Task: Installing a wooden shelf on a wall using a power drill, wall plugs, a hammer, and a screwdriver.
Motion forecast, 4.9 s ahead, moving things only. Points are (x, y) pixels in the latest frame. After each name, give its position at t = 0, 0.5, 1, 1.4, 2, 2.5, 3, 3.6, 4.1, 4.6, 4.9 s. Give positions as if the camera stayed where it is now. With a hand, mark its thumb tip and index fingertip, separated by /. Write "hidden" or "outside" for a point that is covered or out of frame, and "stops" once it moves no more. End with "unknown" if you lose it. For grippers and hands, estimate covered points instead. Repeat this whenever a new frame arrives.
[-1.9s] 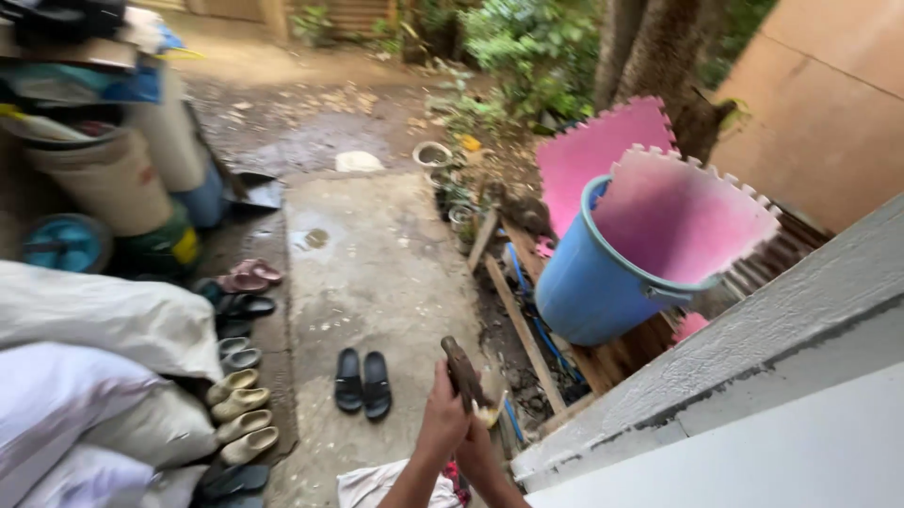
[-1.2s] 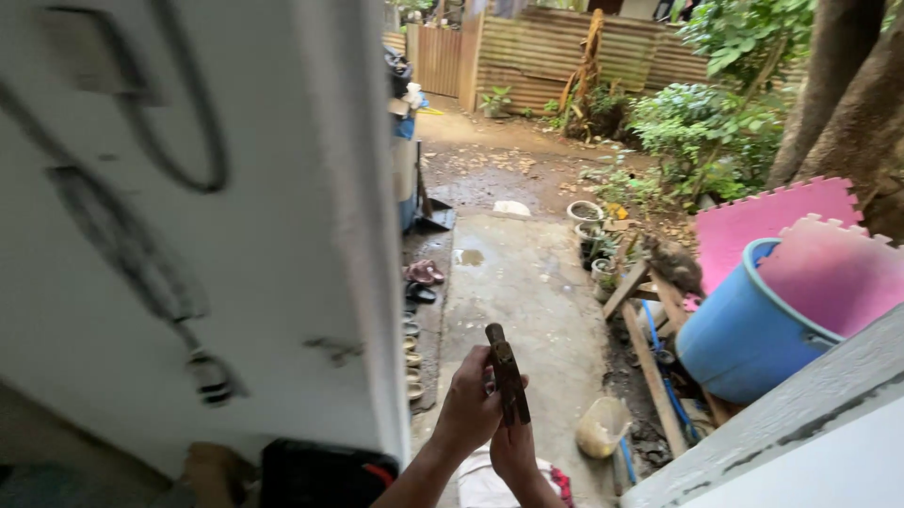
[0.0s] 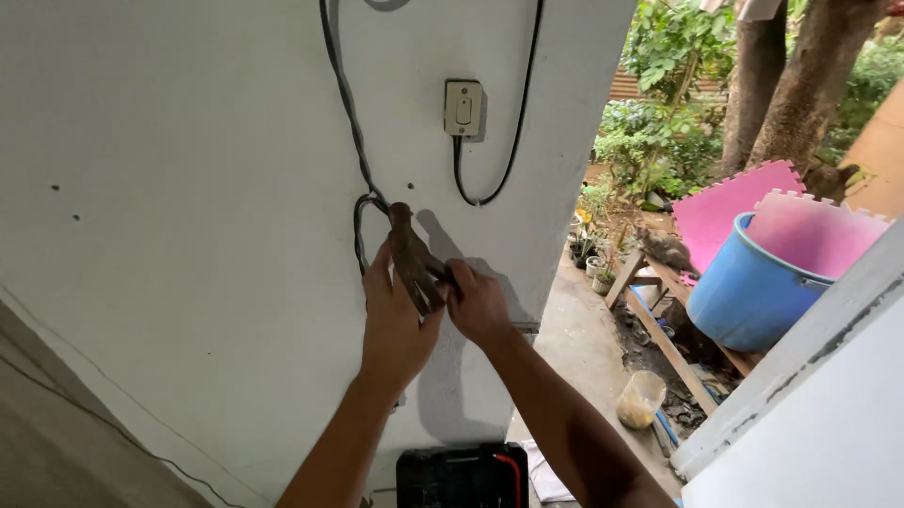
claw hammer with black handle: (422, 264) (418, 266) (416, 259) (423, 250) (425, 233) (425, 241) (431, 245) (423, 248) (426, 240) (411, 283) (401, 290)
left hand: (444, 292)/(405, 243) (439, 294)/(393, 243) (436, 290)/(382, 242) (453, 275)/(399, 233) (469, 256)/(414, 232) (470, 270)/(421, 247) (484, 272)/(428, 244) (470, 282)/(427, 246) (463, 283)/(424, 246) (453, 318)/(405, 289) (440, 330)/(393, 295)
right hand: (444, 277)/(449, 266) (442, 281)/(450, 268) (442, 282)/(450, 268) (444, 276)/(452, 263) (440, 275)/(449, 268) (443, 276)/(447, 262) (452, 272)/(456, 267) (444, 276)/(450, 271) (446, 276)/(453, 269) (432, 308)/(438, 296) (417, 318)/(425, 317)

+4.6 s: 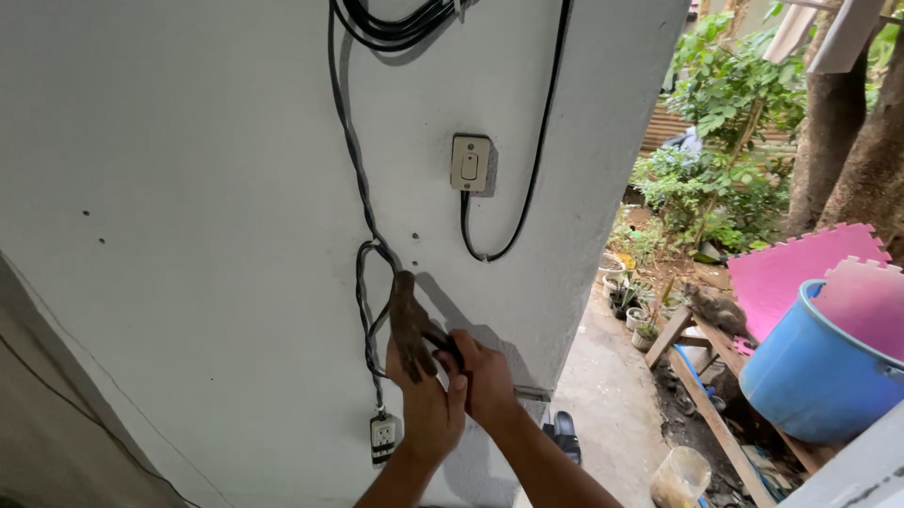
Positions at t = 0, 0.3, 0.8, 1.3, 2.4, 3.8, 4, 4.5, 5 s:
claw hammer with black handle: (420, 327) (409, 332) (49, 353) (12, 307) outside outside outside outside outside
left hand: (459, 375)/(412, 334) (441, 389)/(396, 342) (40, 410)/outside outside outside outside outside outside outside
right hand: (439, 356)/(448, 344) (422, 366)/(430, 365) (87, 397)/(106, 383) (30, 351)/(56, 337) outside outside outside outside outside

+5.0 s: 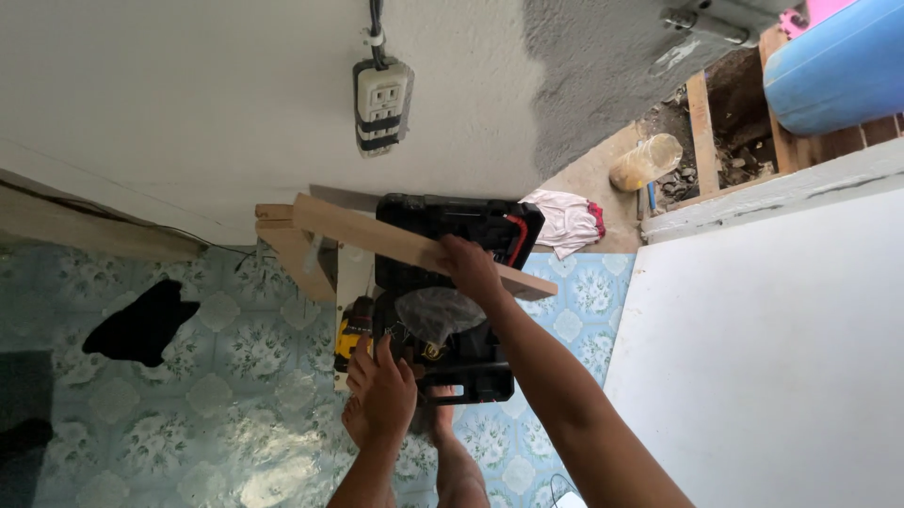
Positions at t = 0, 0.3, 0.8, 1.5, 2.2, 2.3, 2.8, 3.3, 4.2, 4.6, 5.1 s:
wooden shelf board with metal brackets: (424, 253) (424, 255) (357, 289) (388, 276) (462, 269) (460, 271) (454, 291) outside stops
white door: (770, 360) (770, 360) (770, 360) (770, 360) (770, 360) (770, 360) (770, 360) (770, 360) (770, 360) outside outside
left hand: (400, 358)/(382, 334) (396, 335)/(386, 309) (344, 303)/(339, 288) (368, 291)/(366, 269) (454, 277)/(461, 258) (453, 287)/(465, 259) (463, 338)/(460, 317) (615, 370)/(612, 362) outside outside unknown
right hand: (441, 262)/(446, 251) (448, 271)/(449, 252) (408, 354)/(409, 341) (414, 312)/(414, 306) (506, 294)/(503, 275) (500, 293)/(497, 277) (487, 300)/(486, 289) (633, 377)/(641, 375) unknown

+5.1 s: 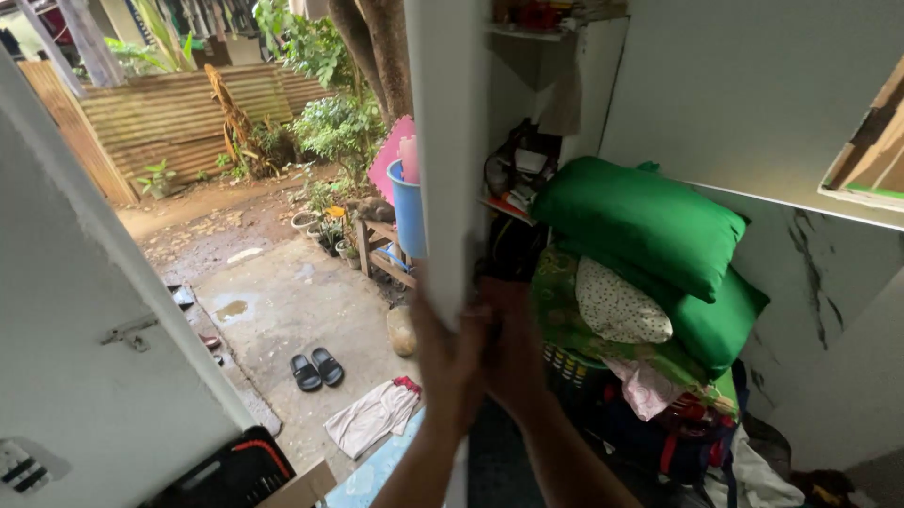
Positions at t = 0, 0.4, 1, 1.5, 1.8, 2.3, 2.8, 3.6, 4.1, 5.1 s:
wooden shelf board with metal brackets: (297, 490) (297, 490) (297, 490) (297, 490) (297, 490) (297, 490) (297, 490) (297, 490) (297, 490) outside
white door: (449, 226) (336, 206) (214, 58) (214, 58) (214, 58) (214, 58) (347, 188) (538, 354) stops
yellow and black screwdriver: hidden hidden outside (562, 2) outside (601, 72) (149, 245) (266, 365) outside hidden
left hand: (465, 306)/(420, 268) (387, 341)/(319, 313) (575, 88)/(578, 53) (543, 42)/(525, 4) (526, 69)/(505, 40) (548, 120)/(524, 105) (164, 259)/(147, 243) (327, 363)/(335, 350) outside outside
right hand: (469, 322)/(489, 302) (393, 345)/(388, 301) (586, 59)/(584, 52) (560, 17)/outside (558, 5)/outside (556, 100)/(551, 84) (273, 423)/(239, 364) (314, 437)/(305, 393) outside outside

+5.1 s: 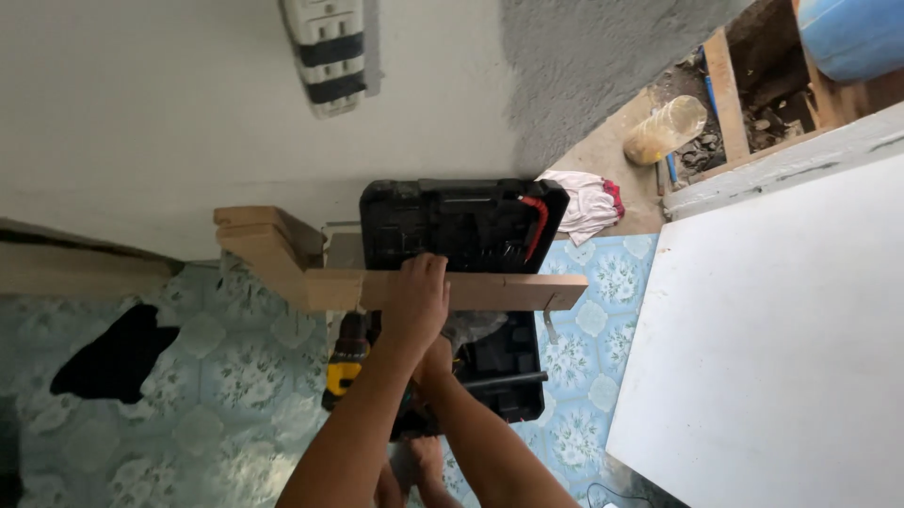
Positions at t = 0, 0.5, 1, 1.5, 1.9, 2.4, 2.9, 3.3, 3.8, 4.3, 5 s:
wooden shelf board with metal brackets: (442, 292) (442, 275) (464, 241) (471, 239) (404, 193) hidden hidden hidden hidden hidden hidden
yellow and black screwdriver: hidden hidden (474, 345) (482, 358) (489, 377) hidden hidden hidden hidden hidden hidden
left hand: (445, 282)/(440, 260) (444, 286)/(449, 260) (459, 259)/(457, 240) (473, 269)/(481, 247) (300, 331)/(346, 246) unknown
right hand: (405, 346)/(409, 341) (404, 346)/(412, 321) (464, 351)/(465, 342) (461, 355)/(462, 349) (448, 364)/(455, 356) unknown

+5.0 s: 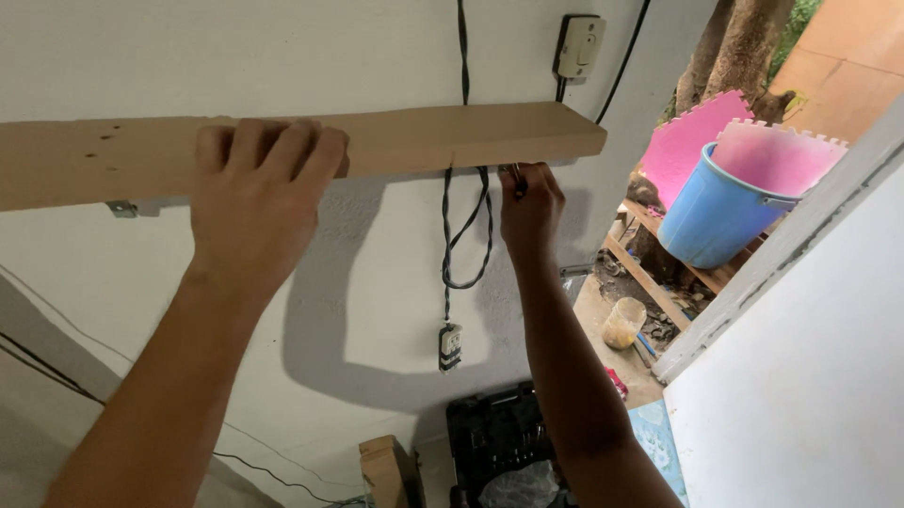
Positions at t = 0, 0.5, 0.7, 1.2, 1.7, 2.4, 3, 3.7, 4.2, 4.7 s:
wooden shelf board with metal brackets: (294, 148) (306, 137) (301, 140) (297, 139) (308, 145) (332, 134) (330, 139) (313, 135) (314, 139) (297, 140)
yellow and black screwdriver: (517, 181) (522, 182) (527, 180) (521, 182) (514, 179) (533, 204) (534, 203) (540, 190) (537, 189) (529, 198)
left hand: (305, 154)/(323, 141) (315, 144)/(319, 136) (325, 145)/(322, 137) (330, 154)/(333, 129) (306, 144)/(318, 136) (288, 148)/(298, 140) (293, 152)/(303, 144) (303, 147)/(313, 132) (302, 147)/(307, 144) (301, 150)/(301, 145)
right hand: (503, 171)/(513, 168) (506, 166)/(513, 162) (510, 163)/(516, 160) (509, 166)/(513, 160) (506, 167)/(518, 172) (535, 219)/(541, 205) (535, 215)/(540, 202) (541, 184)/(559, 182) (543, 196)/(557, 193) (533, 203)/(548, 194)

